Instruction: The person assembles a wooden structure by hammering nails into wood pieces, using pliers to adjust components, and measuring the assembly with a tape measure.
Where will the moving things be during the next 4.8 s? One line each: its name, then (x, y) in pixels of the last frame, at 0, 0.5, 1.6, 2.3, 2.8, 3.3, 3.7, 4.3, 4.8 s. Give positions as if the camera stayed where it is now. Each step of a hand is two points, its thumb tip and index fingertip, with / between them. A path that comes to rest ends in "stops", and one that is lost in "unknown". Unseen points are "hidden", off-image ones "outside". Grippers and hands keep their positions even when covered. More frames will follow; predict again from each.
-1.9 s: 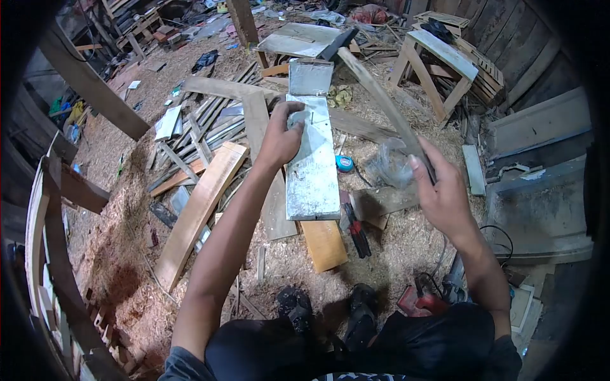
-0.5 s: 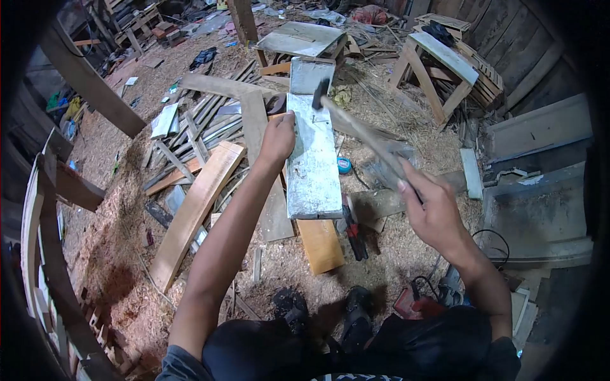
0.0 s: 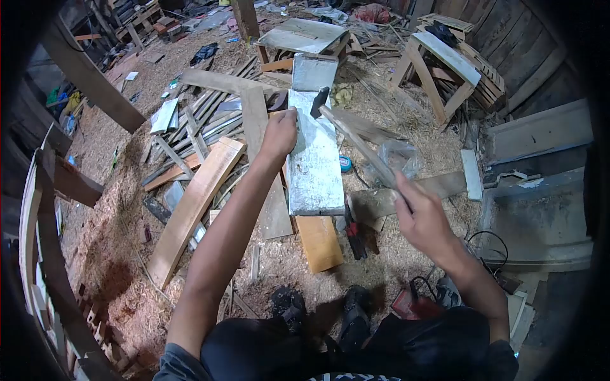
wooden-handled hammer: (360, 146) (369, 146) (372, 142) (367, 146) (371, 144) (366, 145) (377, 140) (360, 170) (364, 178)
white nailed wooden assembly: (314, 144) (315, 143) (318, 144) (318, 142) (320, 143) (320, 143) (320, 144) (282, 169) (289, 168)
left hand: (293, 107)/(303, 122) (294, 105)/(304, 119) (294, 103)/(303, 118) (295, 107)/(304, 122) (296, 108)/(305, 122) (296, 107)/(306, 120) (295, 109)/(305, 122) (258, 142)/(277, 141) (273, 154)/(275, 143)
right hand: (403, 188)/(403, 158) (401, 190)/(403, 160) (404, 192)/(404, 164) (398, 193)/(396, 167) (408, 184)/(405, 158) (404, 185)/(403, 156) (406, 187)/(404, 166) (365, 195)/(374, 187) (304, 194)/(311, 183)

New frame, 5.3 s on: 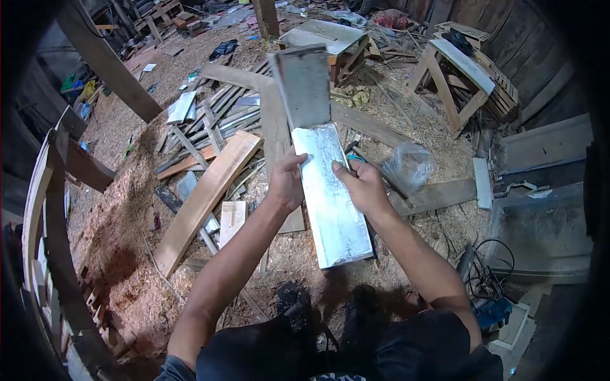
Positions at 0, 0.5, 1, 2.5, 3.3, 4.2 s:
white nailed wooden assembly: (324, 167) (323, 161) (319, 150) (309, 179) (333, 156) (312, 141)
left hand: (305, 153)/(315, 139) (287, 142)/(315, 135) (290, 159)/(300, 153) (264, 155)/(267, 166) (318, 179)/(302, 146) (295, 172)/(284, 148)
right hand: (334, 165)/(330, 172) (341, 161)/(337, 154) (356, 138)/(326, 141) (354, 150)/(350, 161) (369, 141)/(360, 121) (358, 156)/(352, 138)

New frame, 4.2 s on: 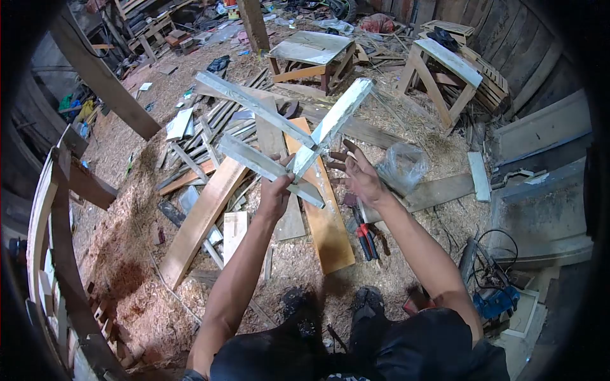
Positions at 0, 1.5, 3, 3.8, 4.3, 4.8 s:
white nailed wooden assembly: (305, 148) (301, 179) (296, 162) stops
short white plank: (179, 124) (179, 124) (169, 119) (189, 89) (250, 80) (263, 175)
left hand: (291, 178)/(279, 156) (286, 186)/(277, 199) (173, 141)/(175, 142) (206, 109)/(209, 111) (240, 74)/(263, 73) (257, 179)/(268, 180)
right hand: (349, 157)/(343, 142) (318, 173)/(326, 175) (178, 138)/(178, 136) (215, 102)/(215, 107) (287, 108)/(279, 114) (301, 209)/(299, 190)

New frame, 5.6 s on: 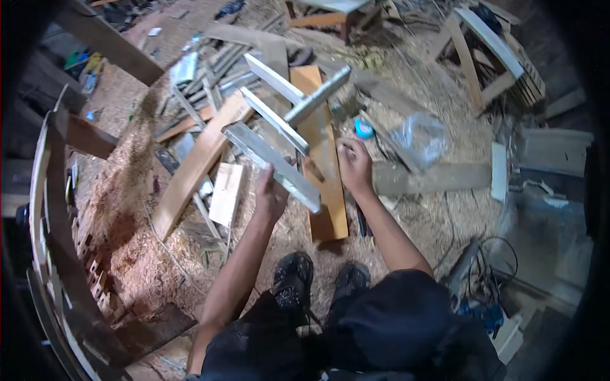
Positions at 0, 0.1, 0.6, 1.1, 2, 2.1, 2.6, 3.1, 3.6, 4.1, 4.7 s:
wooden-handled hammer: (388, 140) (388, 140) (388, 140) (380, 134) (347, 230) (349, 227) (343, 224) (347, 220) (349, 225) (350, 130) (332, 149)
short white plank: (273, 167) (290, 173) (288, 182) (287, 178) (278, 174) (279, 174) (281, 168) (282, 167) (281, 166) (288, 164) (292, 130)
red-handled pliers: (362, 219) (362, 219) (362, 204) stops
left hand: (264, 163)/(282, 155) (289, 174)/(291, 161) (289, 188)/(290, 163) (250, 166)/(281, 154) (265, 157)/(274, 151) (264, 156)/(272, 152) (264, 145)/(269, 149) (265, 141)/(271, 148) (266, 140)/(272, 147) (304, 162)/(290, 148) (302, 128)/(291, 113)
right hand: (341, 148)/(341, 142) (359, 175)/(363, 169) (365, 208)/(374, 196) (393, 156)/(402, 150) (360, 262)/(363, 261) (358, 261)/(364, 262) (359, 256)/(365, 253) (366, 250)/(372, 245) (363, 255)/(368, 252) (337, 170)/(335, 168) (325, 181)/(328, 188)

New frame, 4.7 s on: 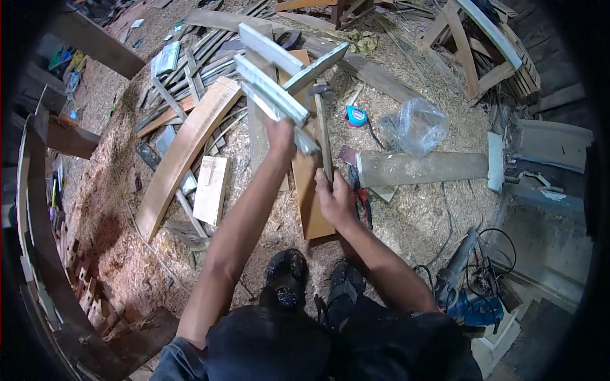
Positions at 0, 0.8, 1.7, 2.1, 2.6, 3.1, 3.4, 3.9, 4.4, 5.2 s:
wooden-handled hammer: (324, 138) (314, 178) (313, 180) (317, 178) (309, 175) (315, 176) (324, 185) (332, 185) (363, 75) (327, 186)
short white plank: (279, 118) (271, 106) (272, 103) (271, 107) (271, 105) (273, 105) (276, 105) (280, 111) (304, 140) (269, 119)
left hand: (291, 116)/(278, 99) (283, 111)/(265, 86) (270, 95)/(270, 87) (268, 96)/(272, 89) (269, 94)/(277, 89) (270, 95)/(279, 92) (287, 97)/(276, 87) (279, 96)/(288, 90) (284, 126)/(303, 130) (279, 115)/(256, 106)
right hand: (317, 174)/(320, 180) (321, 216)/(326, 191) (323, 220)/(327, 194) (326, 218)/(333, 190) (322, 217)/(326, 191) (329, 215)/(332, 190) (333, 222)/(338, 198) (332, 229)/(339, 201) (320, 147)/(347, 123) (329, 220)/(336, 202)

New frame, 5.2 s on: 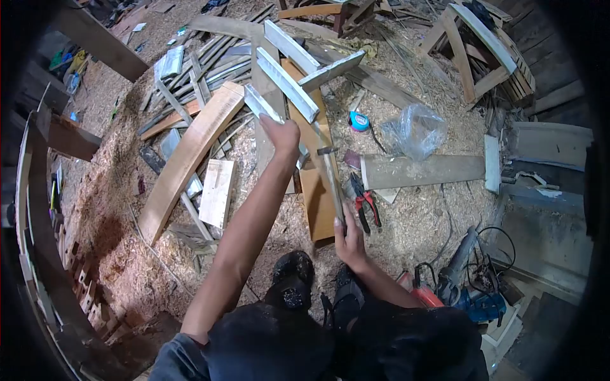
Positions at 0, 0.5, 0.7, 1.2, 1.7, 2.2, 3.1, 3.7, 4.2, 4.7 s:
wooden-handled hammer: (334, 188) (336, 195) (341, 191) (335, 190) (351, 177) (348, 192) (354, 178) (367, 172) (363, 173) (362, 175)
short white plank: (275, 124) (274, 124) (274, 123) (274, 124) (273, 136) (285, 144) (290, 157) stops
left hand: (286, 119)/(263, 110) (286, 118)/(262, 112) (286, 117)/(261, 113) (285, 117)/(260, 113) (274, 138)/(273, 129) (293, 174)/(307, 129) (323, 165)/(309, 129) (323, 166)/(305, 130) (322, 166)/(301, 131) (322, 170)/(310, 133)
right hand: (337, 221)/(342, 203) (334, 230)/(342, 209) (341, 225)/(349, 204) (335, 227)/(341, 206) (342, 213)/(348, 204) (347, 220)/(347, 207) (358, 199)/(357, 183) (361, 195)/(363, 176) (355, 198)/(359, 182) (357, 208)/(366, 193)

